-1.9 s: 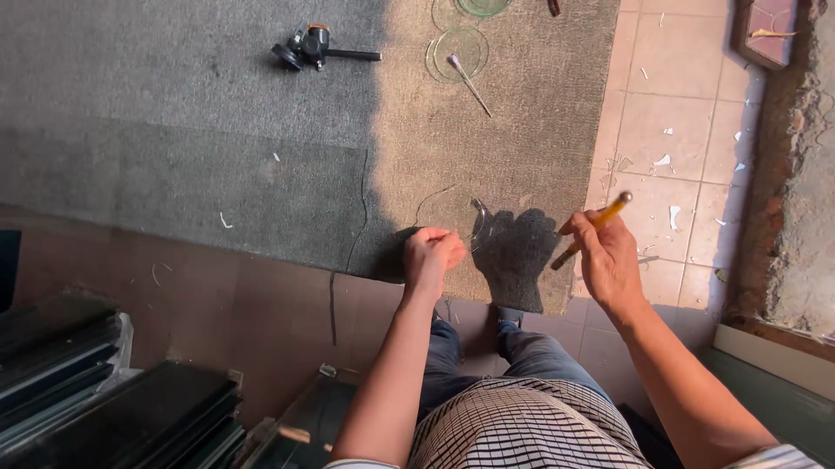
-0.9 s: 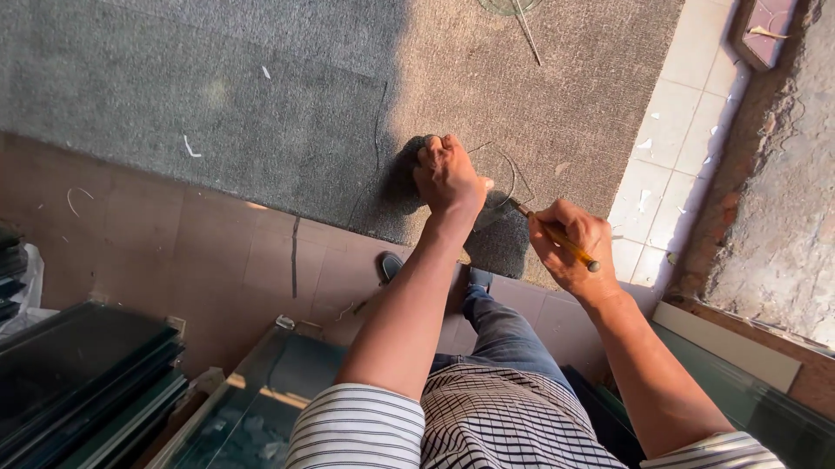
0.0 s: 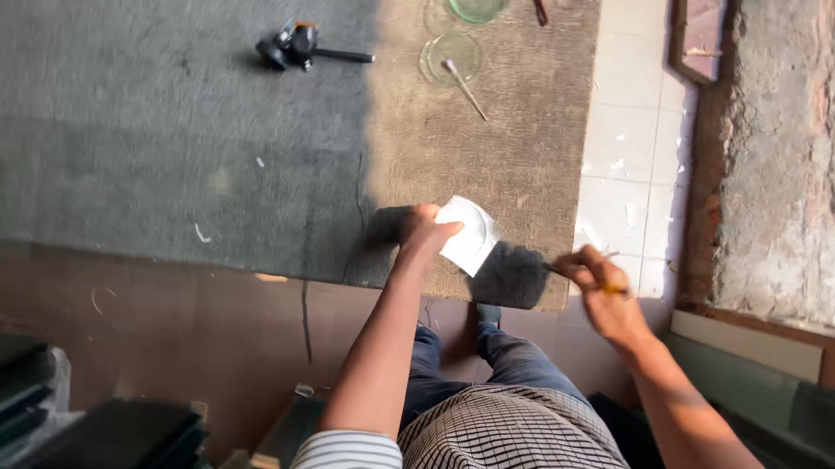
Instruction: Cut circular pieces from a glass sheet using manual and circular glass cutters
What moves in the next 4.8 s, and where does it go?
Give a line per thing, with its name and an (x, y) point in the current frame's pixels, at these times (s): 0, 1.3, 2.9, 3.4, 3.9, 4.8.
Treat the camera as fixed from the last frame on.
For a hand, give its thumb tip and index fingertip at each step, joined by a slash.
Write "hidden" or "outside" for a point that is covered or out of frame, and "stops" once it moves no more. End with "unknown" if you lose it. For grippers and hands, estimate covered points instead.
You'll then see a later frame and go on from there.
yellow-handled glass cutter: (587, 279) (687, 266) hidden (409, 130) (407, 73) (407, 73)
small clear glass piece: (468, 234) (609, 202) hidden hidden hidden hidden
long clear glass sheet: (163, 195) (163, 195) (163, 195) (163, 195) (163, 195) (140, 181)
left hand: (463, 226)/(448, 217) (607, 205)/(593, 200) unknown
right hand: (564, 265)/(561, 273) (685, 275)/(675, 283) unknown

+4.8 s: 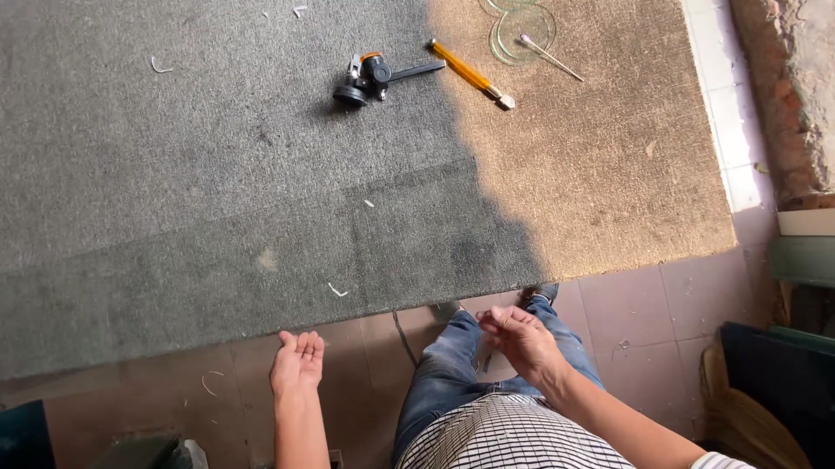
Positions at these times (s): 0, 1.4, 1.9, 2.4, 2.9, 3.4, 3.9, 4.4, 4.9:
black circular glass cutter with amber knob: (374, 77) (361, 79) (406, 150) (520, 235) (528, 182) (534, 166) (543, 161) (542, 158) (536, 154)
long clear glass sheet: (241, 271) (304, 278) stops
left hand: (286, 334)/(292, 336) (384, 365)/(386, 388) (376, 268)/(369, 264) (499, 261)/(499, 215) (509, 204)/(502, 165) (523, 187)/(499, 160) (529, 190)/(498, 161) (531, 189)/(498, 160) (523, 176)/(498, 148)
right hand: (494, 310)/(493, 318) (403, 80)/(405, 74) (435, 162)/(444, 162) (542, 250)/(541, 246) (574, 188)/(581, 182) (594, 162)/(596, 163) (590, 158)/(602, 146) (590, 151)/(598, 141) (584, 153)/(597, 145)

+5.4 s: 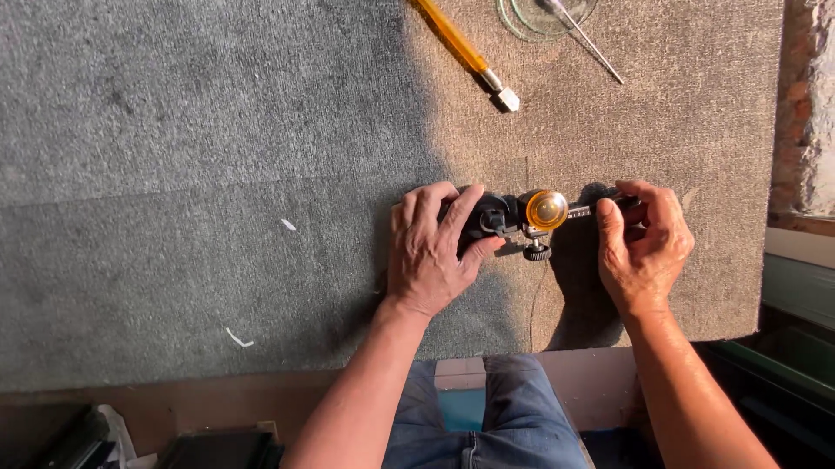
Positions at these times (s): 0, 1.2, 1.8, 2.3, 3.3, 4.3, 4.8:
black circular glass cutter with amber knob: (530, 218) (530, 228) (500, 227) (497, 225) (515, 232) (510, 238) (510, 238)
cotton swab with purple tip: (587, 40) (587, 40) (587, 40) (587, 40) (587, 40) outside (660, 311)
left hand: (501, 243)/(479, 188) (502, 243)/(472, 193) (493, 241)/(471, 198) (493, 239)/(469, 192) (342, 231)/(273, 203) (353, 227)/(266, 203) unknown
right hand: (604, 201)/(618, 191) (607, 227)/(620, 230) (485, 228)/(492, 209) (482, 212)/(496, 216) (613, 228)/(624, 233) outside (656, 328)/(650, 330)

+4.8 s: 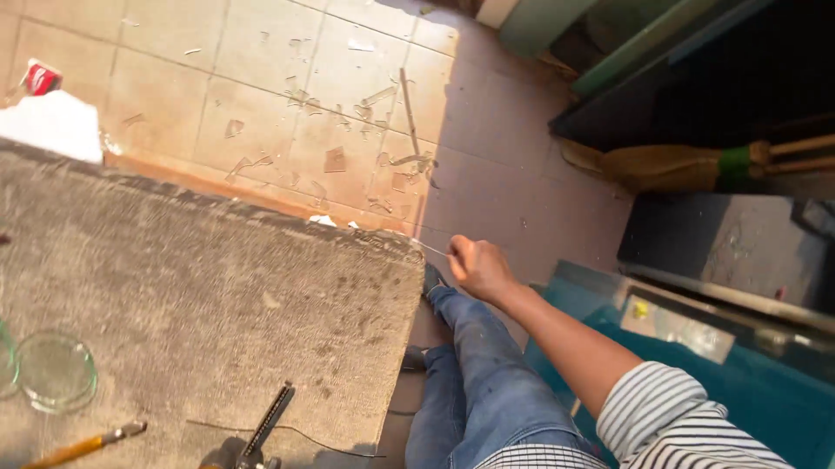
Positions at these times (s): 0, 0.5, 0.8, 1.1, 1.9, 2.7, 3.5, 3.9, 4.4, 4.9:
black circular glass cutter with amber knob: (248, 455) (248, 455) (248, 455) (248, 455) (248, 455) (248, 455) (248, 455) (248, 455) (248, 455) (264, 449)
cotton swab with purple tip: (436, 250) (445, 230) (452, 215) (459, 199) (224, 421) outside (315, 452) (384, 358) (103, 368) (123, 365)
right hand: (450, 258)/(455, 257) (431, 271)/(436, 267) (482, 262)/(496, 270) (494, 216)/(508, 224) (228, 404)/(223, 398) outside (343, 468)/(353, 457) (400, 386)/(412, 393) (125, 364)/(134, 357) (281, 433)/(277, 421)

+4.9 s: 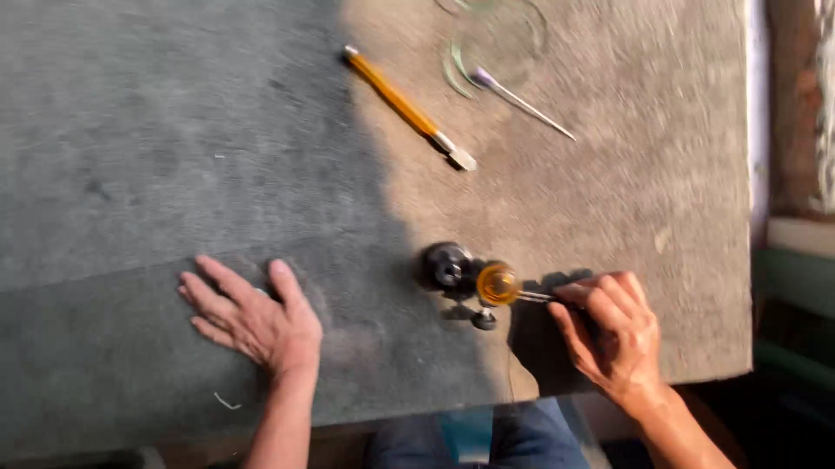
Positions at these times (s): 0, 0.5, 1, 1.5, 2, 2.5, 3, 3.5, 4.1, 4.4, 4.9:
black circular glass cutter with amber knob: (483, 283) (478, 277) (484, 275) (447, 284) (367, 319) (397, 291) (492, 223) (502, 248) (491, 278) (477, 288) (472, 281)
left hand: (277, 264)/(198, 263) (291, 256)/(227, 245) (288, 257)/(209, 255) (278, 267)/(183, 271) (248, 283)/(167, 274) (253, 282)/(173, 273) (267, 269)/(181, 266) (263, 274)/(177, 269) (329, 292)/(241, 269) (470, 296)/(443, 248) (455, 292)/(443, 258)
right hand: (554, 306)/(560, 295) (562, 287)/(575, 272) (564, 277)/(575, 259) (412, 345)/(437, 375) (386, 336)/(368, 276) (387, 286)/(341, 207) (516, 165)/(591, 109) (549, 251)/(619, 231) (560, 248)/(603, 213) (437, 266)/(443, 251) (442, 273)/(466, 243)

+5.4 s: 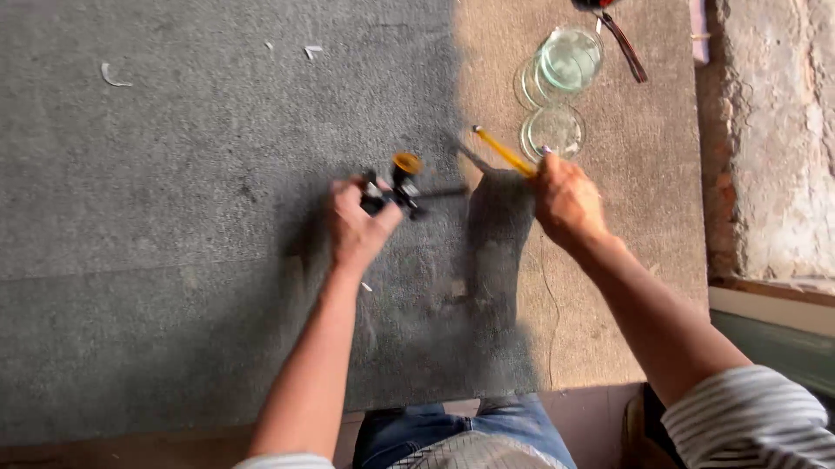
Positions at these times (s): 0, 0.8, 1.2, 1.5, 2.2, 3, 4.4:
yellow-handled glass cutter: (517, 159) (546, 294) (560, 227) (537, 199) stops
black circular glass cutter with amber knob: (398, 190) (384, 169) (384, 169) (382, 186) (561, 408) (568, 385) (581, 365)
left hand: (389, 192)/(384, 197) (403, 314)/(354, 295) (356, 155)/(307, 143) (367, 187)/(345, 166) (540, 422)/(537, 391) (528, 387)/(544, 354) (544, 380)/(519, 345)
right hand: (537, 187)/(545, 179) (586, 314)/(580, 304) (580, 242)/(583, 241) (555, 227)/(566, 209) (602, 399)/(589, 388) (630, 358)/(630, 367) (619, 369)/(620, 369)

